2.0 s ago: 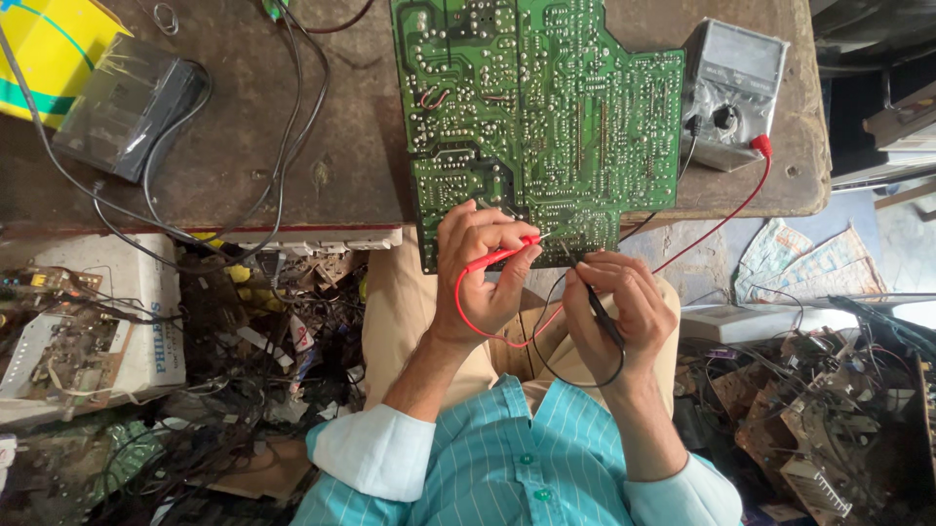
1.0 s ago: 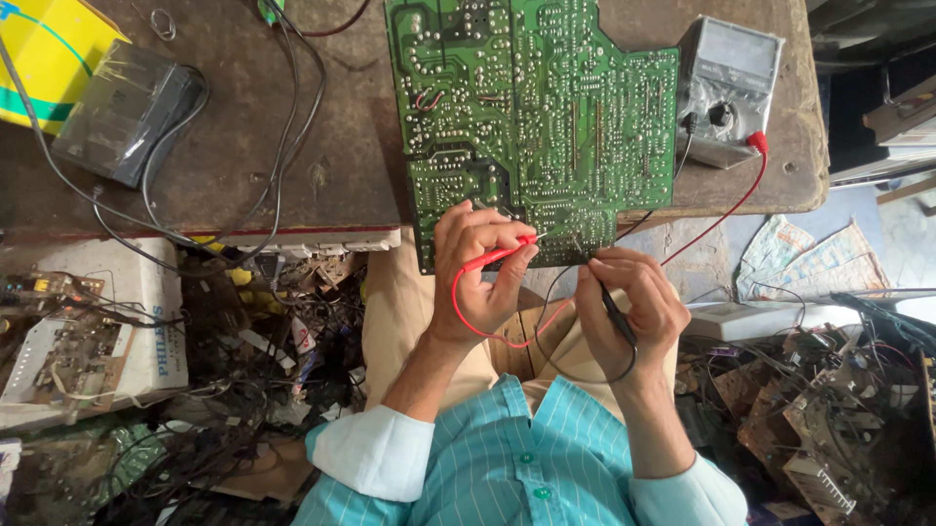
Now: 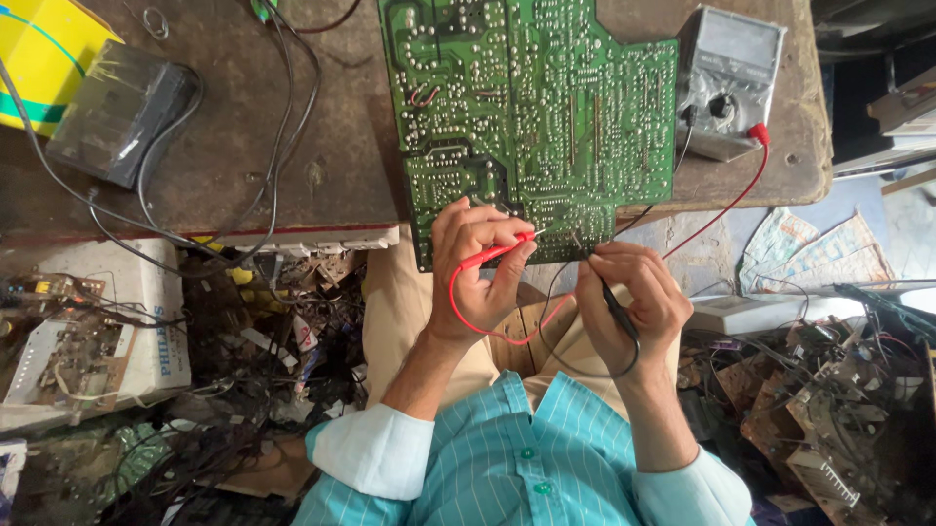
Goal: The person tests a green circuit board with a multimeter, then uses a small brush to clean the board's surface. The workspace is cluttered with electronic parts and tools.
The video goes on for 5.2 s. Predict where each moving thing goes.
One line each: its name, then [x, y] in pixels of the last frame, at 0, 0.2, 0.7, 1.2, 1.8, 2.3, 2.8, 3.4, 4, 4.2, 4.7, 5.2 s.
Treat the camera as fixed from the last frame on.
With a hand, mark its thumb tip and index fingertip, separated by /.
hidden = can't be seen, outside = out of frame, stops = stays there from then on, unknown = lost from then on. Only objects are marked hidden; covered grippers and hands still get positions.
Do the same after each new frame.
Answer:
black multimeter probe: [611, 300] [609, 303] [605, 298] [604, 303] [601, 304] [589, 301] [606, 301] [611, 302] [615, 298] [622, 302] [651, 277] [654, 274]
right hand: [589, 265]/[597, 269] [588, 270]/[599, 275] [578, 268]/[588, 268] [573, 270]/[583, 267] [570, 270]/[580, 267] [564, 273]/[576, 270] [579, 267]/[589, 264] [585, 267]/[596, 270] [593, 263]/[601, 264] [599, 271]/[604, 268] [610, 262]/[619, 244] [614, 265]/[634, 259]

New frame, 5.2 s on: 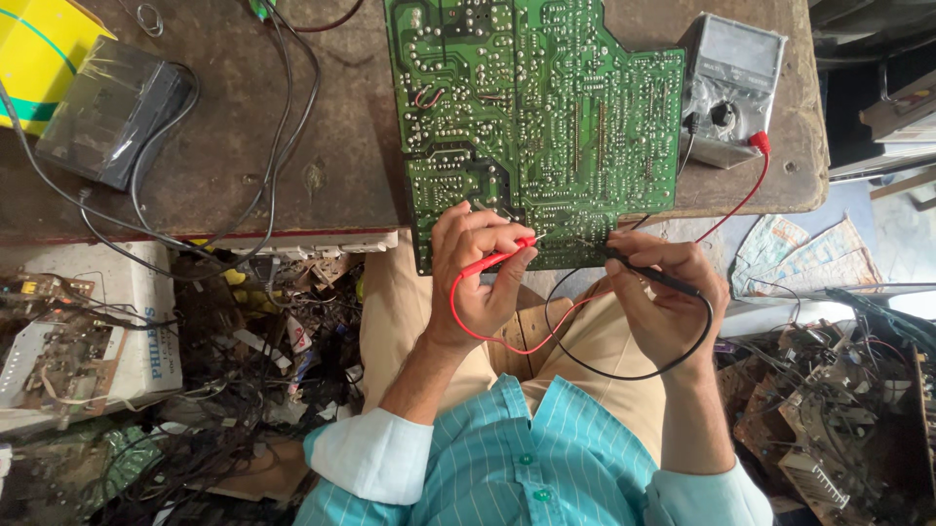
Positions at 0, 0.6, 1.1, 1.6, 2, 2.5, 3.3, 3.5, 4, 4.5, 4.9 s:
black multimeter probe: [655, 275] [665, 254] [650, 256] [650, 257] [655, 281] [641, 273] [624, 268] [659, 275] [623, 318] [588, 309] [586, 309]
right hand: [615, 266]/[636, 260] [614, 253]/[635, 246] [604, 254]/[623, 252] [604, 254]/[622, 248] [611, 265]/[633, 263] [596, 260]/[614, 257] [585, 257]/[602, 258] [616, 257]/[633, 259] [589, 294]/[614, 300] [570, 281]/[584, 284] [566, 283]/[577, 282]

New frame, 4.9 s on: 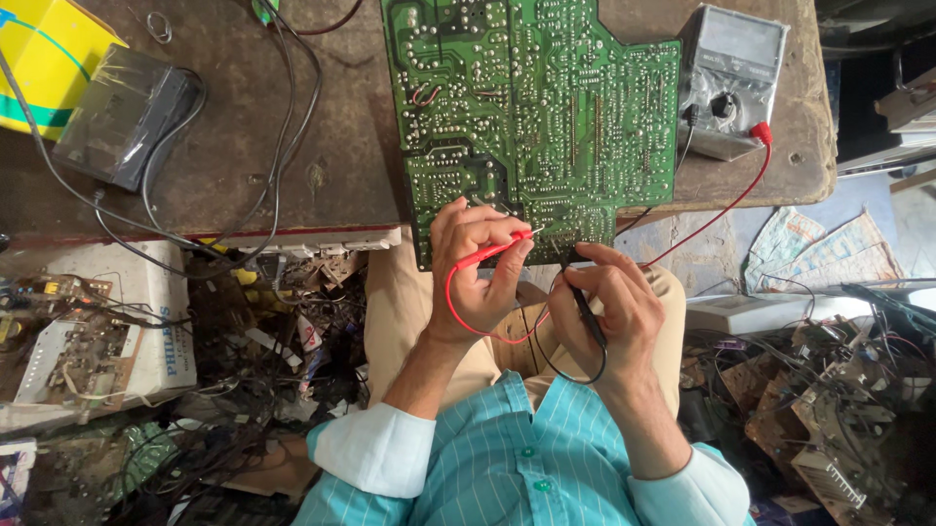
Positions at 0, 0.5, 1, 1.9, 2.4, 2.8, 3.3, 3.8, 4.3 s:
black multimeter probe: [585, 307] [598, 298] [595, 295] [598, 305] [592, 302] [590, 307] [586, 303] [598, 304] [604, 305]

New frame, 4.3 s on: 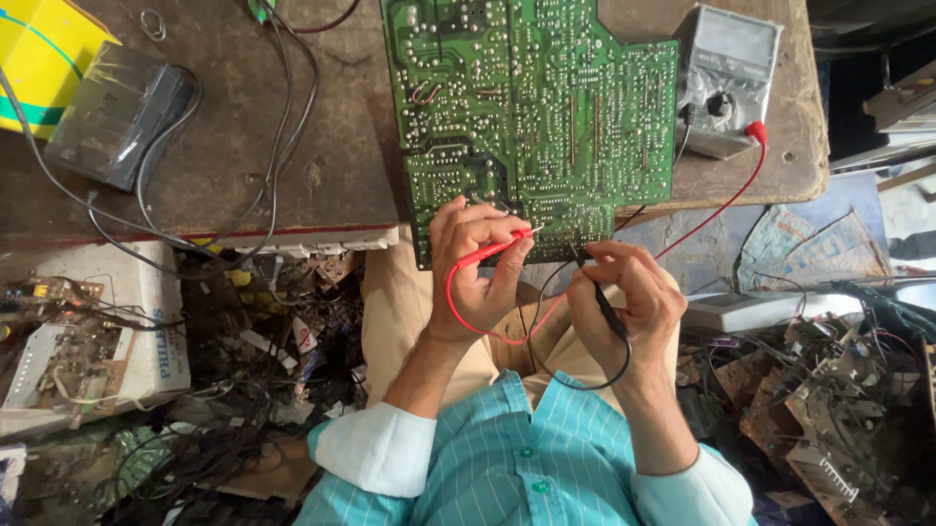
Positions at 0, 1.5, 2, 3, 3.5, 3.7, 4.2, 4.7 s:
left hand: [529, 238]/[508, 235] [564, 378]/[565, 325] [513, 366]/[510, 318] [533, 426]/[530, 382] [507, 415]/[499, 371] [469, 392]/[465, 358] [407, 347]/[408, 351] [422, 341]/[436, 350]
right hand: [580, 271]/[590, 273] [860, 202]/[856, 187] [693, 28]/[686, 35] [566, 254]/[572, 243] [547, 241]/[542, 226] [562, 269]/[557, 248] [579, 422]/[565, 401] [709, 319]/[698, 343]

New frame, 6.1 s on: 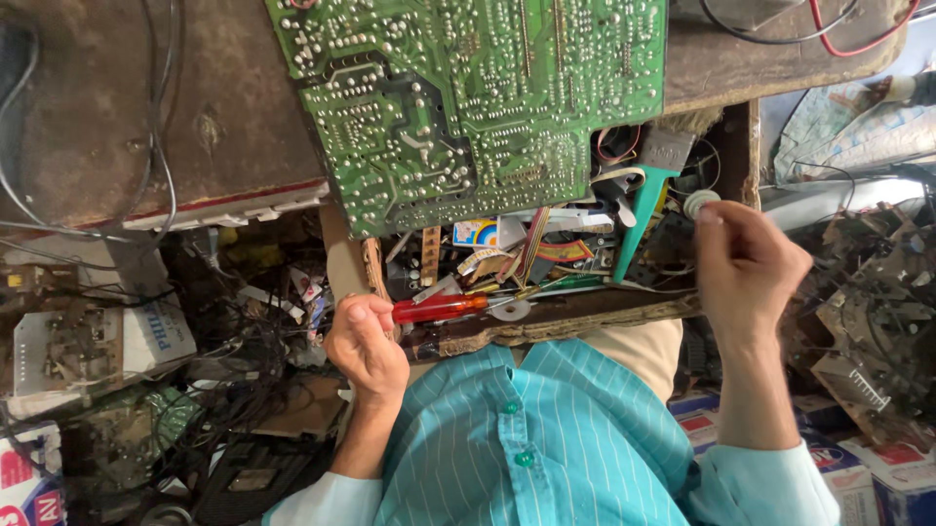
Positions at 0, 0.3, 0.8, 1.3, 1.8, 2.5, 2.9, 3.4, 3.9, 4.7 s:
yellow toothbrush: hidden hidden hidden [625, 210] [644, 209] [834, 213] [808, 222] [892, 265] [838, 250] [833, 260]
teal-handled paintbrush: [649, 190] [649, 190] [640, 183] [624, 172] [631, 164] [670, 186] stops
left hand: [357, 303]/[386, 310] [358, 302]/[387, 310] [365, 298]/[387, 309] [367, 295]/[386, 306] [367, 293]/[386, 306] [366, 292]/[386, 308] [388, 286]/[397, 302] [605, 196]/[587, 200] [579, 194]/[576, 196] [566, 274]/[570, 259]
right hand: [720, 217]/[714, 217] [653, 194]/[674, 186] [666, 175]/[684, 175] [654, 157]/[657, 152] [662, 144]/[669, 150] [794, 202]/[802, 191] [777, 215]/[780, 203] [877, 265]/[832, 258] [787, 235]/[784, 232] [777, 249]/[773, 246]

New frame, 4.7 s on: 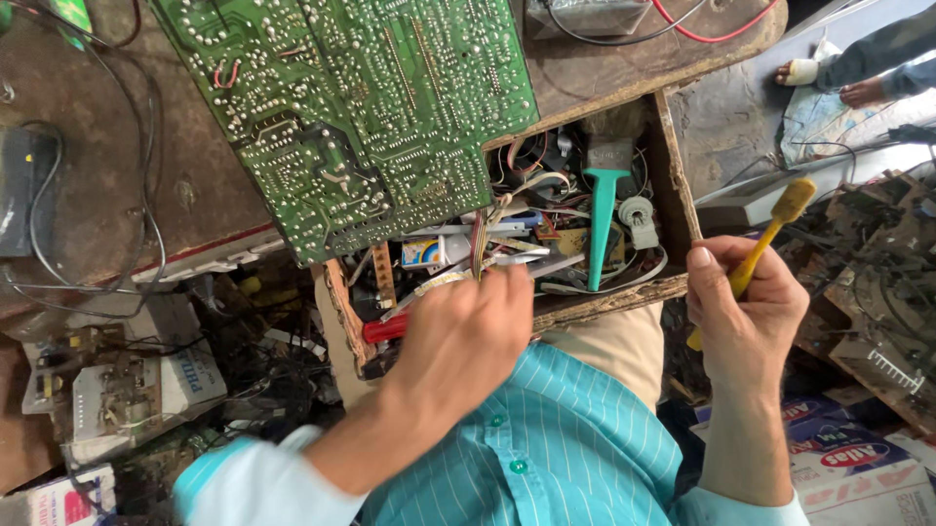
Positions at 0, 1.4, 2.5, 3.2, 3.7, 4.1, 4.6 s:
yellow toothbrush: [755, 257] [604, 298] [602, 302] [543, 312] [573, 261] [502, 237] [512, 222]
flat grey-green strip: [553, 264] [531, 300] [526, 302] [493, 313] [520, 283] stops
left hand: [500, 298]/[503, 284] [497, 303]/[499, 275] [502, 308]/[502, 295] [476, 327]/[466, 307] [348, 275]/[284, 244] [335, 276]/[297, 242] [341, 280]/[292, 249]
right hand: [701, 253]/[700, 251] [553, 312]/[553, 291] [552, 306]/[556, 297] [557, 321]/[533, 287] [573, 297]/[577, 249] [529, 276]/[516, 246] [520, 267]/[511, 235]

